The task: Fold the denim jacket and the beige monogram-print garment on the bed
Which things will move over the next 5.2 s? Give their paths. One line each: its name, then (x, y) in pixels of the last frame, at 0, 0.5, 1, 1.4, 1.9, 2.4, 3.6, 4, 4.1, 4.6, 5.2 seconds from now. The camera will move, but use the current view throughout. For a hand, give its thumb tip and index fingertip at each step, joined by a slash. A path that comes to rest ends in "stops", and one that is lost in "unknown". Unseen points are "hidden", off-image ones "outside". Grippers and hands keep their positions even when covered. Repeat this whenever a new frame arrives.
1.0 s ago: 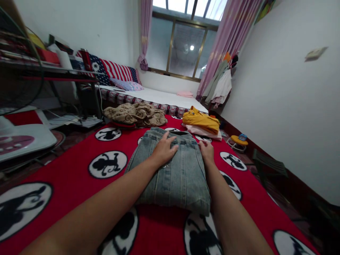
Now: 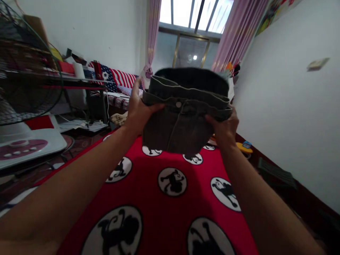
blue denim jacket: (185, 110) (184, 153) (182, 152) (182, 152) (178, 149) (179, 155) (187, 95) (200, 122) (202, 127) stops
left hand: (165, 110)/(150, 86) (160, 147)/(165, 145) (180, 164)/(181, 161) (180, 164)/(180, 162) (180, 162)/(180, 161) (179, 163)/(180, 160) (151, 145)/(143, 140) (157, 148)/(150, 142) (157, 148)/(151, 143) (158, 150)/(153, 144) (158, 152)/(156, 143)
right hand: (204, 118)/(215, 108) (214, 158)/(212, 156) (211, 156)/(206, 157) (213, 155)/(206, 156) (203, 130)/(201, 131) (170, 138)/(163, 132) (197, 72)/(207, 74) unknown

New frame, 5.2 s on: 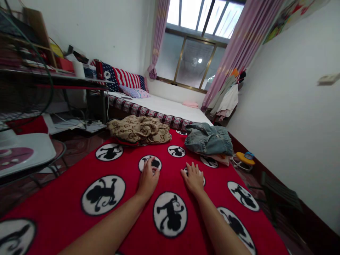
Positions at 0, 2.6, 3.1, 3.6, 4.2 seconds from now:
beige monogram-print garment: (140, 130) (163, 194) (172, 200) (186, 210) (186, 210)
left hand: (157, 169)/(155, 158) (164, 175)/(162, 167) unknown

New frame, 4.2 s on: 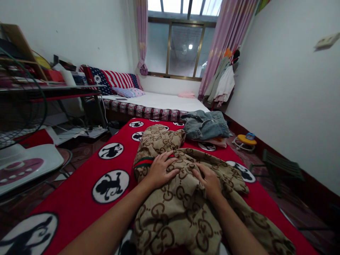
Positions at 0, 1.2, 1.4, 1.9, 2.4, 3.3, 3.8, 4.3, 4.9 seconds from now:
beige monogram-print garment: (181, 186) (181, 186) (181, 186) (181, 186) (181, 186) (181, 186) (181, 186) (181, 186) (184, 192)
left hand: (178, 170)/(179, 160) (178, 170)/(178, 160) (178, 169)/(178, 160) (178, 169)/(178, 160) (178, 169)/(178, 160) (178, 170)/(178, 160) (177, 166)/(178, 160) (177, 169)/(178, 163) (157, 161)/(148, 173)
right hand: (194, 169)/(192, 164) (194, 169)/(193, 165) (194, 169)/(193, 165) (194, 169)/(193, 165) (194, 169)/(193, 165) (194, 169)/(193, 165) (193, 173)/(193, 163) (197, 171)/(196, 169) (213, 173)/(213, 166)

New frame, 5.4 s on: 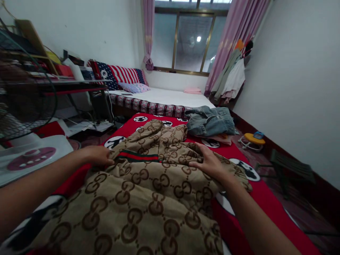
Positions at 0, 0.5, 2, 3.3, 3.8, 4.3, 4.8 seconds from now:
beige monogram-print garment: (154, 188) (168, 181) (161, 188) (167, 183) (157, 191) (157, 146) (162, 163)
left hand: (114, 162)/(106, 161) (148, 149)/(143, 140) (142, 145)/(136, 142) (179, 141)/(184, 141) (163, 151)/(168, 149) (148, 146)/(146, 133) (148, 159)/(146, 151)
right hand: (191, 162)/(194, 144) (228, 168)/(229, 163) (200, 156)/(199, 153) (197, 210)/(196, 167) (198, 203)/(193, 197) (180, 93)/(177, 75) (165, 201)/(163, 172)

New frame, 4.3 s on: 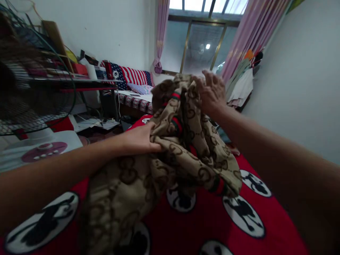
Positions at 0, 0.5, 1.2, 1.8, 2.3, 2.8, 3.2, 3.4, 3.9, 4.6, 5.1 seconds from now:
beige monogram-print garment: (173, 152) (171, 168) (176, 186) (179, 179) (183, 181) (187, 184) (180, 178) (181, 176) (178, 185) (182, 175) (180, 181)
left hand: (163, 152)/(160, 138) (157, 164)/(154, 155) (110, 212)/(116, 214) (176, 160)/(173, 148) (176, 160)/(173, 148) (176, 160)/(173, 148) (174, 156)/(173, 148) (168, 146)/(165, 138) unknown
right hand: (197, 101)/(195, 84) (176, 210)/(174, 179) unknown

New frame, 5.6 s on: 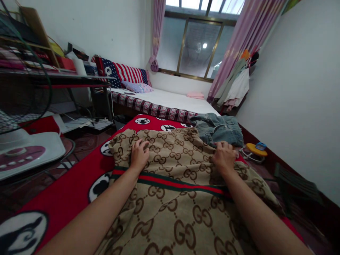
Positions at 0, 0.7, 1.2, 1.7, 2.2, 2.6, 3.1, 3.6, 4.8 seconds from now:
beige monogram-print garment: (178, 190) (172, 190) (171, 173) (172, 189) (172, 189) (173, 190) (170, 180) (170, 180) (167, 179)
left hand: (147, 149)/(149, 143) (152, 151)/(152, 140) (156, 120)/(152, 106) (129, 179)/(136, 166) outside/(164, 231) outside (199, 207)/(202, 191) (176, 166)/(181, 164) (120, 102)/(118, 100)
right hand: (215, 153)/(216, 147) (197, 161)/(199, 160) (200, 131)/(207, 121) (223, 195)/(222, 183) (235, 231)/(232, 201) (246, 233)/(238, 225) (189, 171)/(188, 164) (184, 163)/(182, 159) (186, 162)/(183, 161)

